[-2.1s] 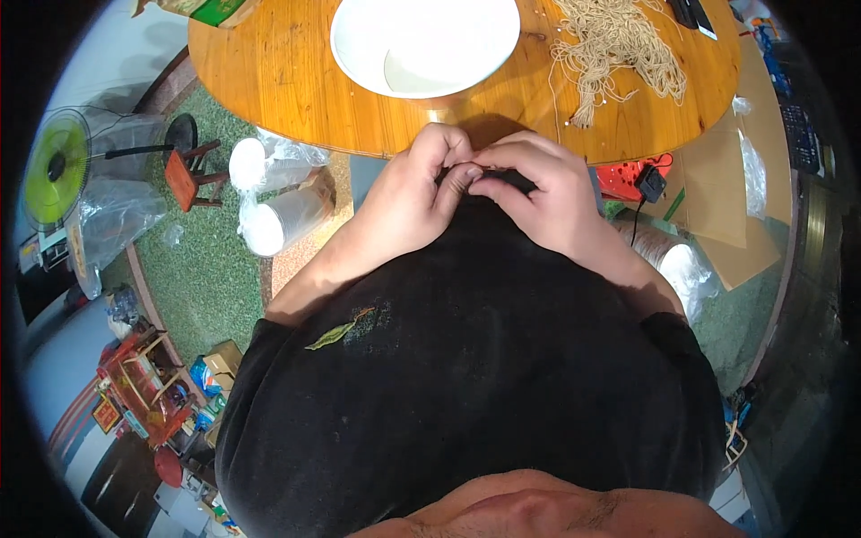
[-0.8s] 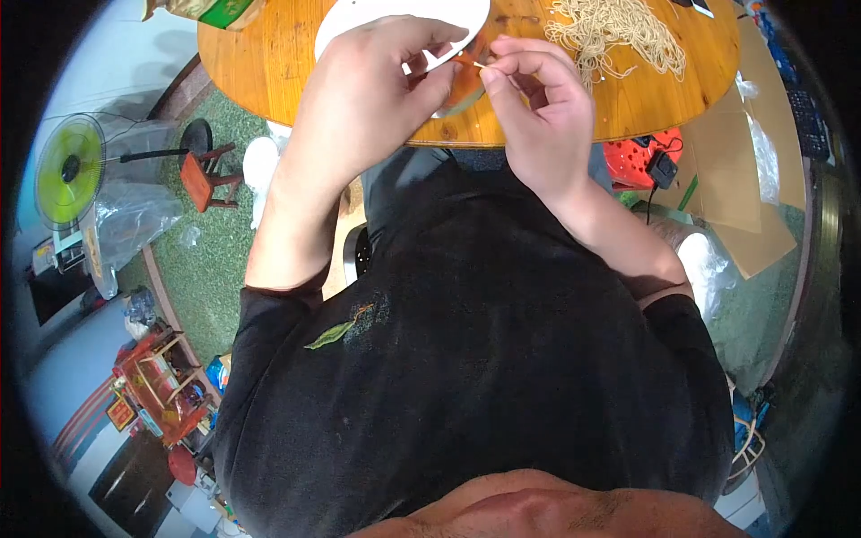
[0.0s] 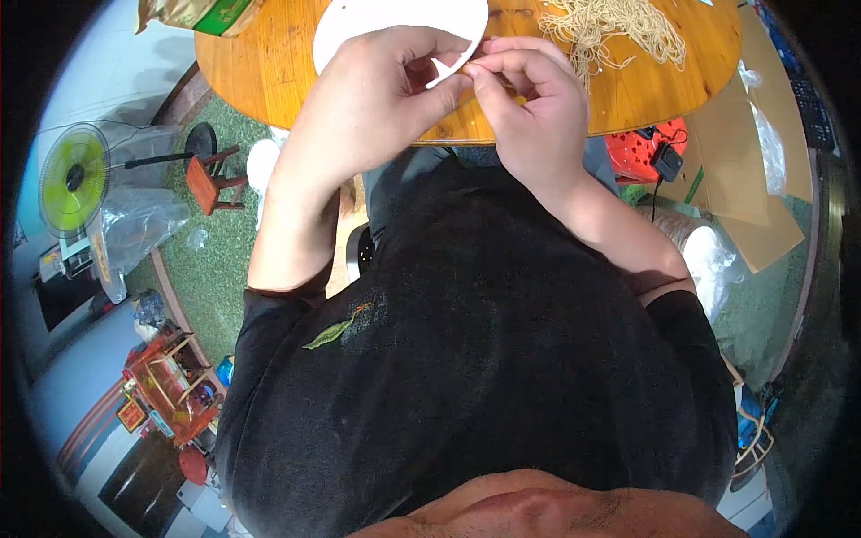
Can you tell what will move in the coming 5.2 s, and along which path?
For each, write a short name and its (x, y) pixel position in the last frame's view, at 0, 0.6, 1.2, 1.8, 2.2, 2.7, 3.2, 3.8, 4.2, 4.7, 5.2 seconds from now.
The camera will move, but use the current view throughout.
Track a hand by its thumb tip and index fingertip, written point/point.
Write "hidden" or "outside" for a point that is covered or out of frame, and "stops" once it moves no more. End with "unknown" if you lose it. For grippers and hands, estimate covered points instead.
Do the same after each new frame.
orange paper tub with white interior: (401, 20) (409, 25) (407, 30) (410, 28) (414, 35) (412, 30) (426, 22) (422, 23) (426, 20) stops
piece of beige twine: (474, 67) (477, 73) (474, 72) (488, 78) (483, 80) (497, 45) (509, 42) (495, 38) (500, 40) (503, 36) (494, 48)
left hand: (448, 79)/(455, 50) (466, 65)/(467, 63) (451, 53)/(461, 49) (466, 46)/(466, 33) (459, 60)/(465, 54) (495, 56)/(488, 52) (482, 54)/(488, 51) (483, 52)/(484, 44) (492, 44)/(484, 38) (484, 59)/(487, 40) (476, 51)/(474, 40)
right hand: (476, 73)/(483, 67) (481, 78)/(486, 73) (478, 85)/(483, 83) (486, 87)/(491, 80) (519, 67)/(519, 60) (504, 43)/(515, 30) (533, 37)/(550, 31) (502, 55)/(504, 46) (509, 54)/(500, 51) (511, 57)/(501, 53) (518, 48)/(529, 46)

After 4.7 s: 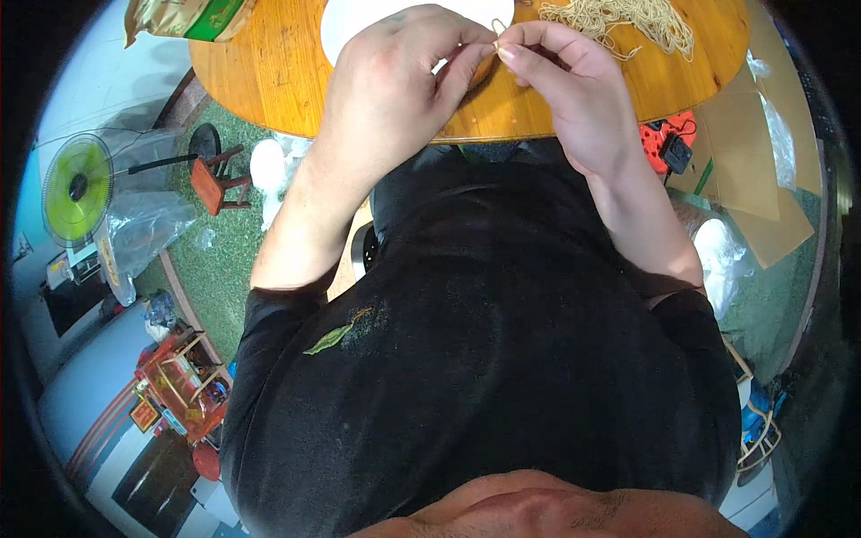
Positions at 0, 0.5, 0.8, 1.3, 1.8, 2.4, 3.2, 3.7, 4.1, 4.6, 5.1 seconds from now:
orange paper tub with white interior: (417, 13) (416, 12) (421, 16) (420, 30) (426, 28) (433, 32) (444, 33) (432, 42) (439, 47) (447, 42) (448, 40)
piece of beige twine: (498, 30) (489, 43) (498, 52) (505, 62) (513, 55) (514, 30) (551, 40) (552, 37) (557, 46) (562, 48) (580, 39)
left hand: (478, 56)/(480, 35) (468, 47)/(465, 36) (444, 75)/(454, 66) (480, 60)/(474, 61) (501, 46)/(496, 55) (491, 34)/(491, 37) (551, 41)/(557, 30) (527, 46)/(562, 20) (533, 70)/(539, 48) (539, 68)/(543, 47) (532, 60)/(539, 39)
right hand: (508, 52)/(497, 47) (514, 42)/(526, 39) (538, 37)/(549, 32) (513, 33)/(516, 26) (534, 63)/(530, 52) (519, 77)/(512, 69) (521, 49)/(513, 55) (546, 49)/(520, 52) (554, 66)/(535, 58) (560, 64)/(544, 54) (570, 55)/(564, 41)

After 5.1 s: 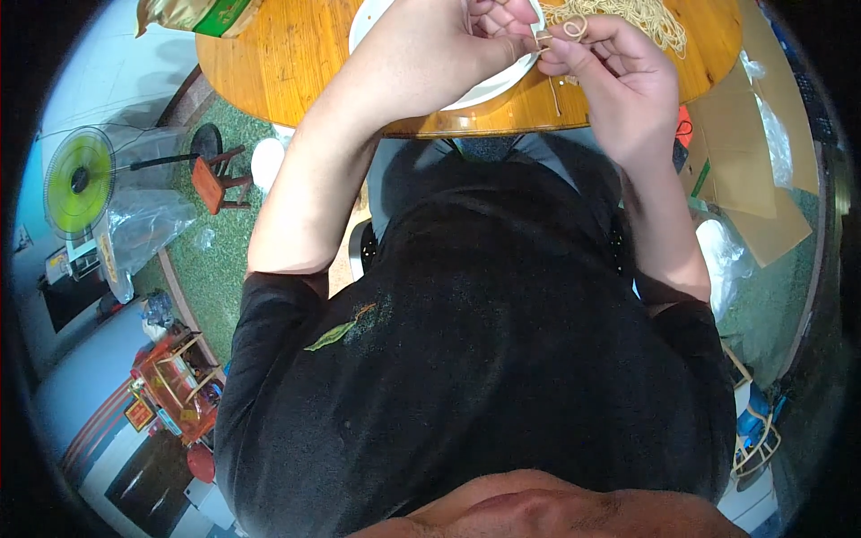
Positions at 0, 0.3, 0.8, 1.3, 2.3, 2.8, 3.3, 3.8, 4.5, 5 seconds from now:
orange paper tub with white interior: (447, 32) (445, 33) (447, 31) (447, 31) (461, 45) (464, 45) (453, 36) (506, 18) (439, 35) (348, 28)
piece of beige twine: (570, 31) (568, 27) (566, 23) (564, 33) (571, 53) (566, 54) (547, 75) (549, 104) (584, 29) (508, 45)
left hand: (525, 49)/(532, 30) (528, 51)/(541, 38) (529, 45)/(533, 41) (529, 60)/(533, 38) (544, 56)/(554, 61) (547, 49)/(540, 62) (521, 53)/(513, 44) (532, 112)/(513, 111) (416, 115)/(419, 98) (311, 63)/(289, 47)
right hand: (562, 47)/(557, 34) (560, 41)/(558, 28) (565, 44)/(560, 30) (566, 43)/(568, 34) (548, 59)/(575, 64) (558, 67)/(590, 70) (583, 86)/(610, 63) (563, 106)/(562, 81) (611, 3)/outside (585, 49)/(567, 73)

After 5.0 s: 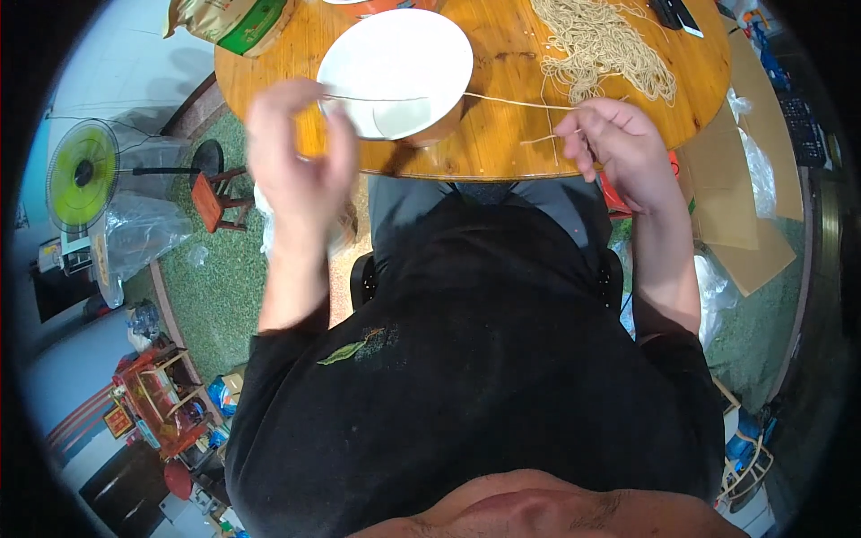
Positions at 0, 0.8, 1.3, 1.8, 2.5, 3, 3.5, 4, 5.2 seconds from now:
piece of beige twine: (518, 102) (512, 70) (516, 90) (476, 102) (449, 79) (447, 75) (454, 71) (486, 68) (438, 65)
left hand: (343, 104)/(325, 85) (504, 168)/(476, 100) (462, 142)/(460, 132) (460, 144)/(451, 119) (418, 88)/(423, 78) (426, 90)/(428, 84) (427, 81)/(423, 79) (430, 77)/(431, 72) (425, 61)/(427, 56)
right hand: (585, 108)/(568, 130) (555, 76)/(516, 99) (523, 114)/(529, 98) (475, 152)/(476, 133) (457, 96)/(462, 90) (453, 93)/(457, 87) (455, 94)/(460, 71) (475, 73)/(460, 73) (448, 74)/(461, 69)

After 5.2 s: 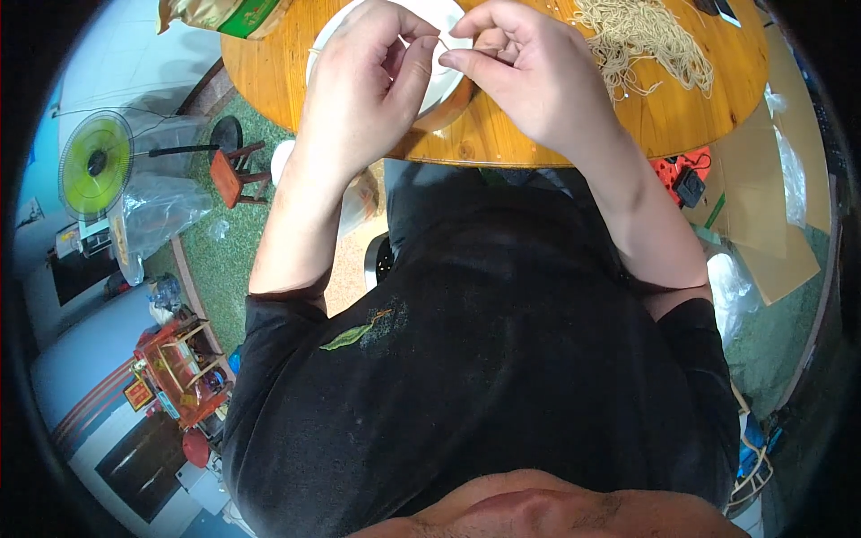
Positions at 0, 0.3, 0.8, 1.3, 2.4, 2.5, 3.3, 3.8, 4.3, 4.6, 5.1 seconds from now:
orange paper tub with white interior: (387, 54) (384, 53) (394, 51) (400, 57) (403, 61) (403, 61) (406, 57) (404, 59) (392, 55) (393, 55) (388, 60)
piece of beige twine: (445, 44) (451, 49) (473, 41) (474, 54) (478, 58) (478, 60) (476, 60) (475, 63) (463, 61) (468, 49) (460, 54)
left hand: (431, 40)/(434, 35) (442, 46)/(444, 41) (470, 53)/(477, 33) (451, 59)/(458, 43) (462, 65)/(469, 52) (462, 74)/(470, 60) (468, 70)/(475, 39) (468, 62)/(479, 49) (453, 71)/(452, 56) (467, 59)/(459, 58) (449, 47)/(456, 62)
right hand: (457, 55)/(472, 49) (472, 54)/(480, 50) (480, 44)/(481, 43) (487, 40)/(485, 41) (498, 48)/(486, 42) (498, 48)/(487, 43) (494, 55)/(486, 51) (493, 59)/(483, 56) (487, 59)/(473, 58) (486, 48)/(478, 42) (478, 60)/(489, 49)

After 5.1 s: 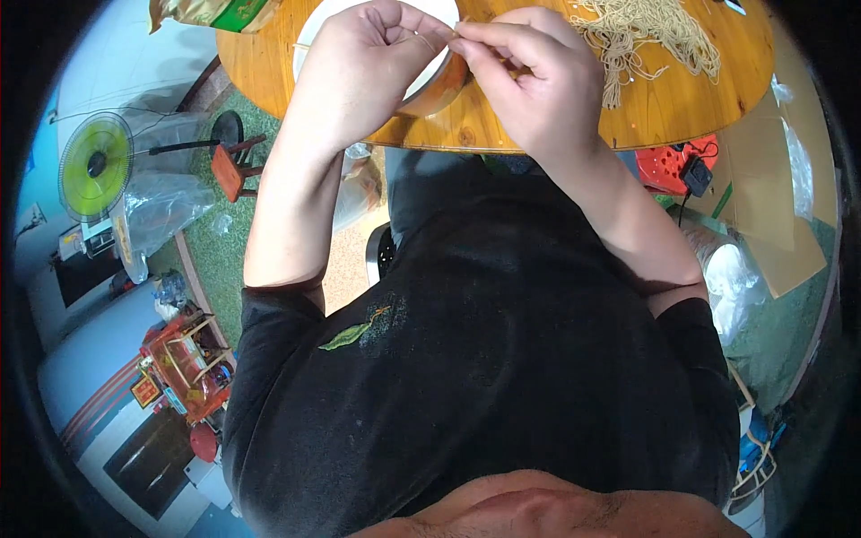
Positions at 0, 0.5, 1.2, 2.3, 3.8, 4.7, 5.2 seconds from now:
orange paper tub with white interior: (378, 43) (370, 44) (370, 47) (369, 42) (368, 50) (366, 48) (359, 50)
piece of beige twine: (455, 35) (444, 32) (438, 35) (436, 32) (446, 50) (444, 44) (438, 42)
left hand: (444, 29)/(451, 43) (433, 26)/(439, 38) (438, 44)/(425, 52) (424, 41)/(424, 47) (438, 63)/(433, 43) (431, 40)/(422, 36) (425, 26)/(428, 40)
right hand: (474, 40)/(485, 28) (461, 38)/(465, 26) (455, 34)/(464, 25) (453, 35)/(461, 23) (457, 43)/(452, 62) (449, 35)/(444, 51) (432, 47)/(434, 54)

